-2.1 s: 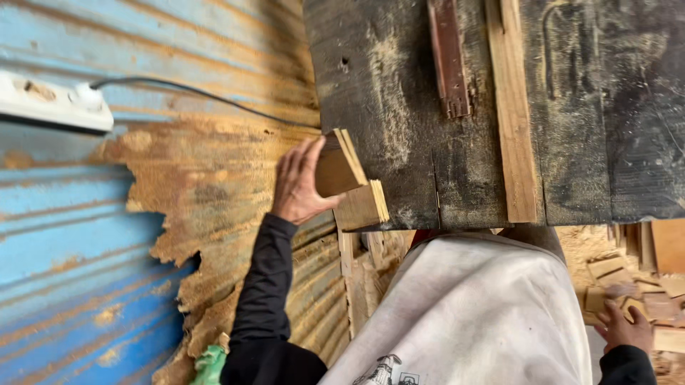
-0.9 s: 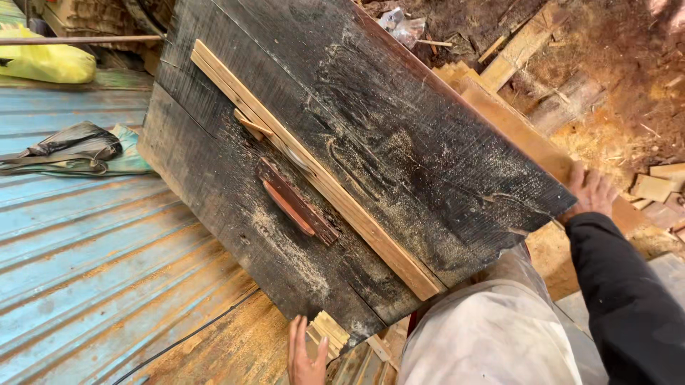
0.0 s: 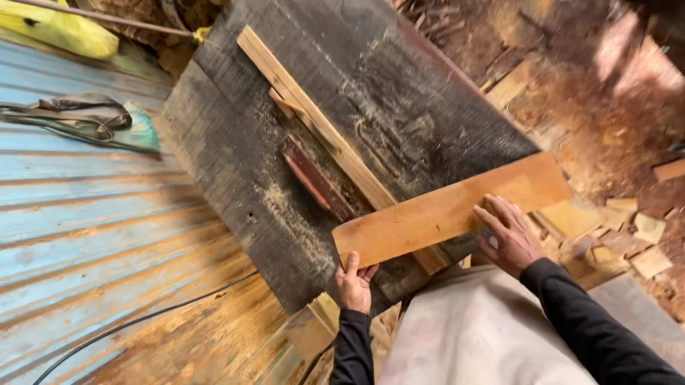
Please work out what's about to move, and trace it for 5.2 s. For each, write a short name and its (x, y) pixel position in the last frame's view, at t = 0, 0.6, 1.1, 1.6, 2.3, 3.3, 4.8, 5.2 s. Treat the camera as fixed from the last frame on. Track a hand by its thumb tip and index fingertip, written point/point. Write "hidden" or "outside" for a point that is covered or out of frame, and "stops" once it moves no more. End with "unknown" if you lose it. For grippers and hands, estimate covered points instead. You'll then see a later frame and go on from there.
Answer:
long orange-brown plank: (449, 211) (490, 239) (476, 219) (435, 225) (409, 169) (388, 119) (373, 109) (367, 104)
left hand: (354, 263)/(351, 257) (372, 317)/(373, 316) (350, 308)/(377, 288) (355, 312)/(367, 297) (347, 241)/(349, 230) (358, 201)/(324, 169) (347, 189)/(315, 158) (344, 184)/(312, 153)
right hand: (481, 245)/(479, 215) (491, 216)/(476, 224) (476, 185)/(475, 201) (457, 251)/(457, 247) (428, 202)/(388, 172) (411, 149)/(372, 128) (397, 136)/(361, 116) (393, 131)/(357, 112)

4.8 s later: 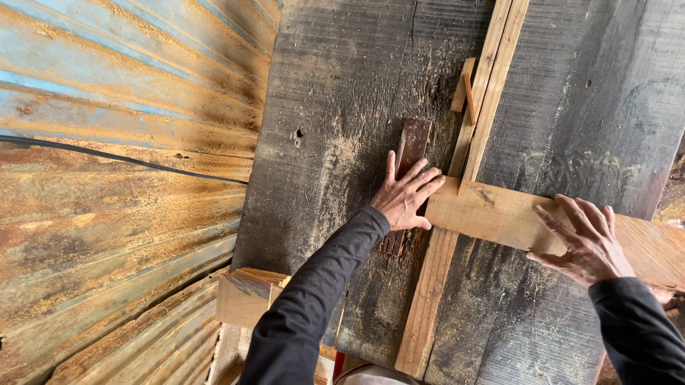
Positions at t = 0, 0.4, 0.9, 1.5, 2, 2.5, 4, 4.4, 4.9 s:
long orange-brown plank: (560, 229) (562, 217) (574, 201) (560, 271) (510, 255) (522, 241) (491, 253) (480, 243) (481, 221)
small rectangular wood offcut: hidden hidden (449, 176) (470, 354) stops
square wood piece with dark mark: hidden hidden hidden hidden hidden hidden (422, 282) (407, 283) (407, 283)
left hand: (430, 237)/(444, 182) (432, 228)/(447, 175) (437, 209)/(453, 155) (448, 351)/(464, 293) (401, 257)/(413, 242) (418, 251)/(427, 200) (418, 315)/(416, 269) (414, 262)/(410, 231) (421, 246)/(428, 195)
right hand: (535, 265)/(539, 215) (538, 257)/(541, 207) (544, 239)/(546, 188) (512, 294)/(526, 243) (487, 291)/(499, 240) (489, 272)/(500, 219) (443, 282)/(469, 222) (493, 291)/(506, 237) (489, 265)/(502, 215)

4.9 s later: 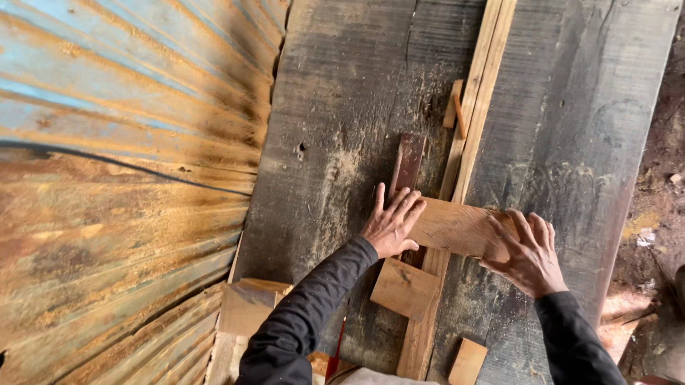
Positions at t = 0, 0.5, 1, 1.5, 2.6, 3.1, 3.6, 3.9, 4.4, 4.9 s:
long orange-brown plank: (474, 230) (503, 189) (557, 255) (558, 306) outside (480, 320) (441, 249) (441, 242) (477, 190) (623, 345)
square brown wood piece: hidden (440, 175) (438, 238) (432, 262) hidden hidden hidden hidden hidden hidden
square reddish-brown wood piece: hidden hidden hidden hidden hidden hidden hidden hidden (450, 187) (439, 257)
left hand: (419, 255)/(425, 206) (429, 207)/(438, 162) (424, 275)/(433, 242) (418, 274)/(417, 271) outside (429, 324)/(436, 316) (422, 278)/(423, 242) (420, 273)/(427, 228) (439, 220)/(446, 170) (426, 291)/(427, 231)
right hand: (483, 271)/(493, 223) (498, 225)/(519, 180) (592, 268)/(545, 252) (600, 330)/(554, 296) outside (516, 343)/(520, 340) (468, 264)/(475, 257) (467, 262)/(474, 255) (483, 201)/(490, 196) (603, 343)/(605, 335)

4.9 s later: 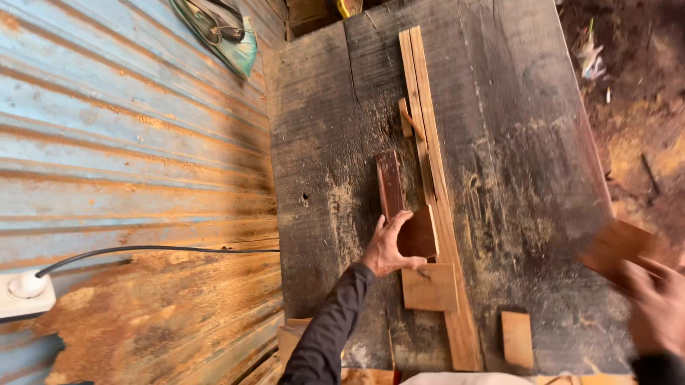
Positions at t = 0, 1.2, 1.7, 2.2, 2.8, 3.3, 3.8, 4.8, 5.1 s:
reddish plank with dark knots: hidden hidden hidden hidden hidden hidden hidden outside (590, 345)
small rectangular wood offcut: (517, 339) (517, 339) (517, 339) (517, 339) (539, 350) hidden hidden hidden hidden
square wood piece with dark mark: (429, 287) (415, 288) (292, 321) (306, 343) stops
square reddish-brown wood piece: (417, 232) (291, 360) (282, 372) hidden hidden hidden hidden hidden hidden
left hand: (426, 268)/(413, 219) (302, 376)/(279, 358) (275, 384)/(264, 375) (265, 355)/(270, 344) (265, 342)/(256, 328) (459, 360)/(458, 333) (506, 376)/(491, 351) outside outside
right hand: (600, 259)/(604, 252) (415, 303)/(409, 294) (304, 345)/(299, 337) (301, 345)/(326, 322) (510, 380)/(507, 344) outside (598, 368)/(650, 350) outside outside

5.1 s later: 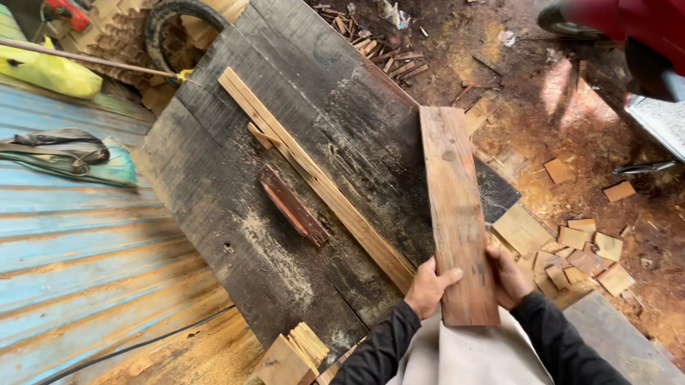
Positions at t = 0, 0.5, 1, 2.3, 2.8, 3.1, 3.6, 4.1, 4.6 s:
reddish plank with dark knots: (457, 214) (454, 185) (437, 210) (367, 283) (380, 213) (385, 162) (368, 147) (372, 136) (364, 135)
left hand: (462, 278)/(458, 265) (441, 280)/(438, 278) (419, 270)/(421, 271) (318, 305)/(314, 272) (331, 272)/(337, 280) (343, 251)/(336, 246) (380, 211)/(359, 192) (376, 203)/(356, 187) (369, 196)/(351, 181)
right hand: (488, 257)/(471, 260) (459, 219)/(442, 228) (457, 212)/(459, 221) (404, 271)/(386, 258) (417, 241)/(365, 205) (408, 190)/(363, 165) (392, 174)/(353, 155) (388, 170)/(350, 149) (384, 164)/(348, 144)

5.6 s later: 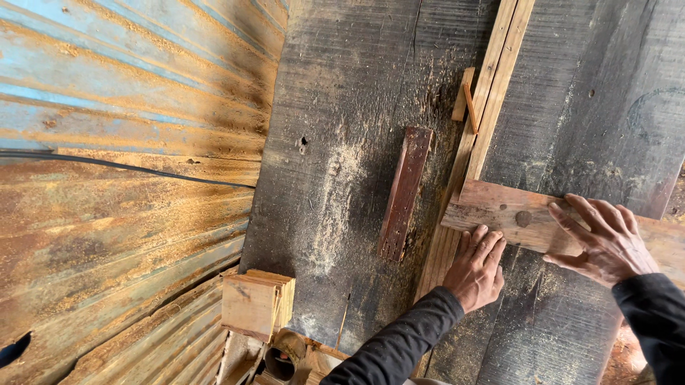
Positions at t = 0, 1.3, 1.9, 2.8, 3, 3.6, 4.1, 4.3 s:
reddish plank with dark knots: (570, 230) (518, 289) (529, 265) (587, 204) (575, 255) (469, 269) (480, 236) (481, 219)
dark reddish wood block: hidden hidden hidden (443, 170) (423, 246) (398, 303) stops
left hand: (499, 275)/(505, 245) (389, 262)/(386, 246) (414, 266)/(423, 214) (430, 208)/(440, 152) (410, 277)/(421, 225) (415, 285)/(415, 247) (416, 257)/(425, 210) (419, 241)/(430, 194)
right hand: (550, 268)/(554, 212) (506, 326)/(518, 272) (506, 298)/(511, 248) (541, 234)/(555, 176) (533, 280)/(551, 221) (487, 312)/(505, 258) (497, 282)/(507, 227) (503, 265)/(514, 208)

